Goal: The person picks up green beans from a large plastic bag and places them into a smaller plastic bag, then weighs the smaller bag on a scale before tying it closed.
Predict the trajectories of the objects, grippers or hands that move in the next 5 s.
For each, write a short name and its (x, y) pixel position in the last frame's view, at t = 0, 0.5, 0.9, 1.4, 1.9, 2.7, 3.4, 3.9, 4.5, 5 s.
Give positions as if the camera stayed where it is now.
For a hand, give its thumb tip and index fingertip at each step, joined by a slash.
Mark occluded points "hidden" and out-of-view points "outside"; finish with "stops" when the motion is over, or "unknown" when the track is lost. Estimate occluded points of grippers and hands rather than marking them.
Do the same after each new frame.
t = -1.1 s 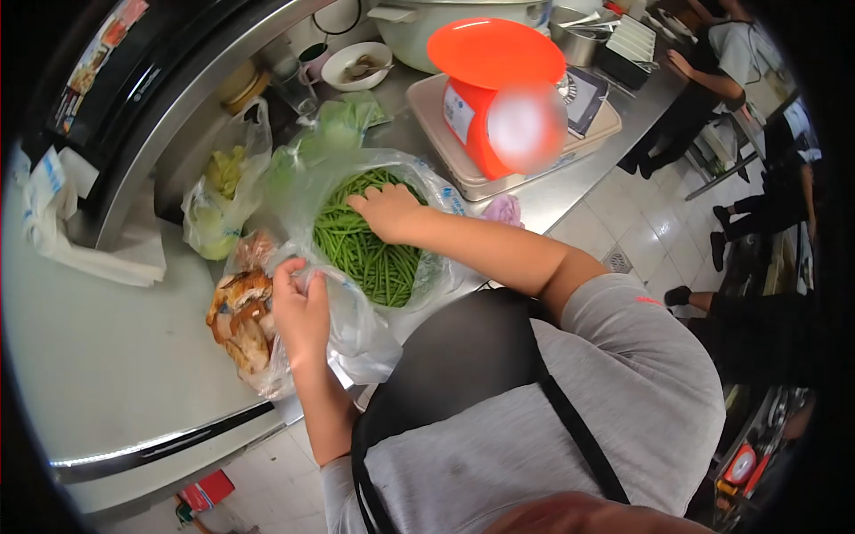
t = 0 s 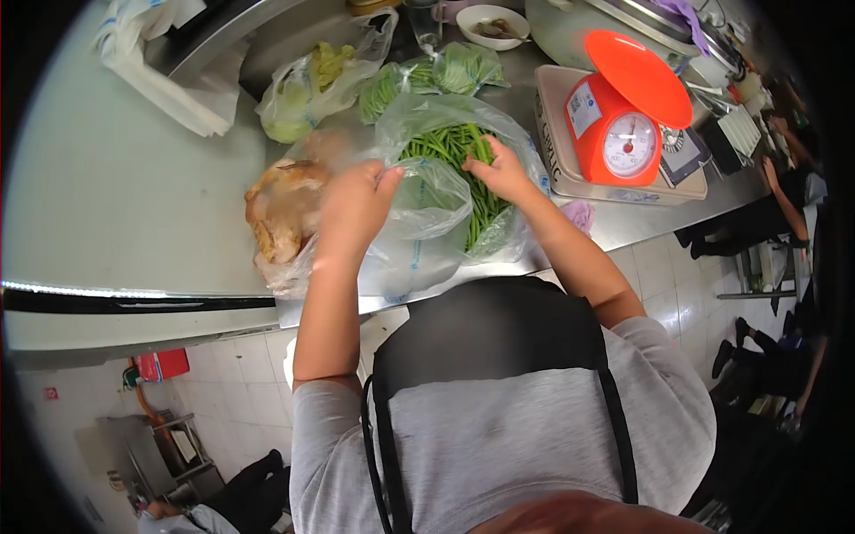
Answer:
small clear plastic bag: (419, 220) (429, 225) (438, 257) (409, 194) (401, 199) (397, 199) (387, 188) (395, 183) (391, 210) (376, 185)
handful of green beans: (461, 147) (459, 151) (435, 177) (411, 205) hidden hidden hidden hidden hidden hidden
handful of green beans: hidden hidden hidden hidden hidden (441, 153) (460, 157) (494, 95) (390, 203) (404, 202)
left hand: (399, 173)/(379, 181) (416, 145)/(410, 149) (447, 191)/(444, 190) (364, 167)/(363, 170) (355, 165)/(357, 169) (350, 161)/(347, 167) (363, 197)/(325, 170) (350, 177)/(336, 155) (364, 186)/(355, 157) (313, 184)/(307, 161)
right hand: (468, 158)/(470, 143) (430, 155)/(437, 136) (419, 233)/(418, 227) (422, 164)/(412, 160) (469, 186)/(470, 158) (459, 183)/(457, 160) (454, 180)/(455, 163) (466, 96)/(469, 83) (400, 212)/(387, 200) (411, 130)/(415, 122)

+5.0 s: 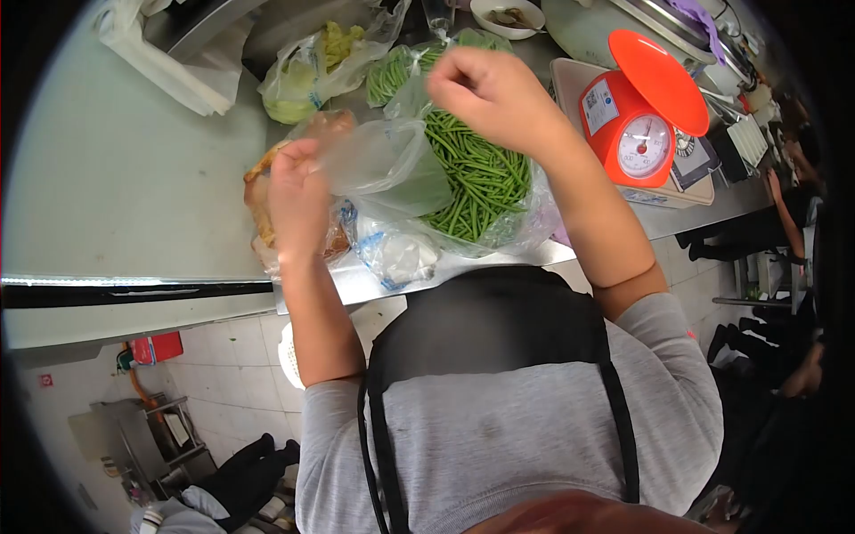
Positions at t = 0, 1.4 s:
left hand: (321, 168)/(315, 143) (333, 196)/(337, 170)
right hand: (431, 116)/(434, 107) (485, 158)/(476, 137)

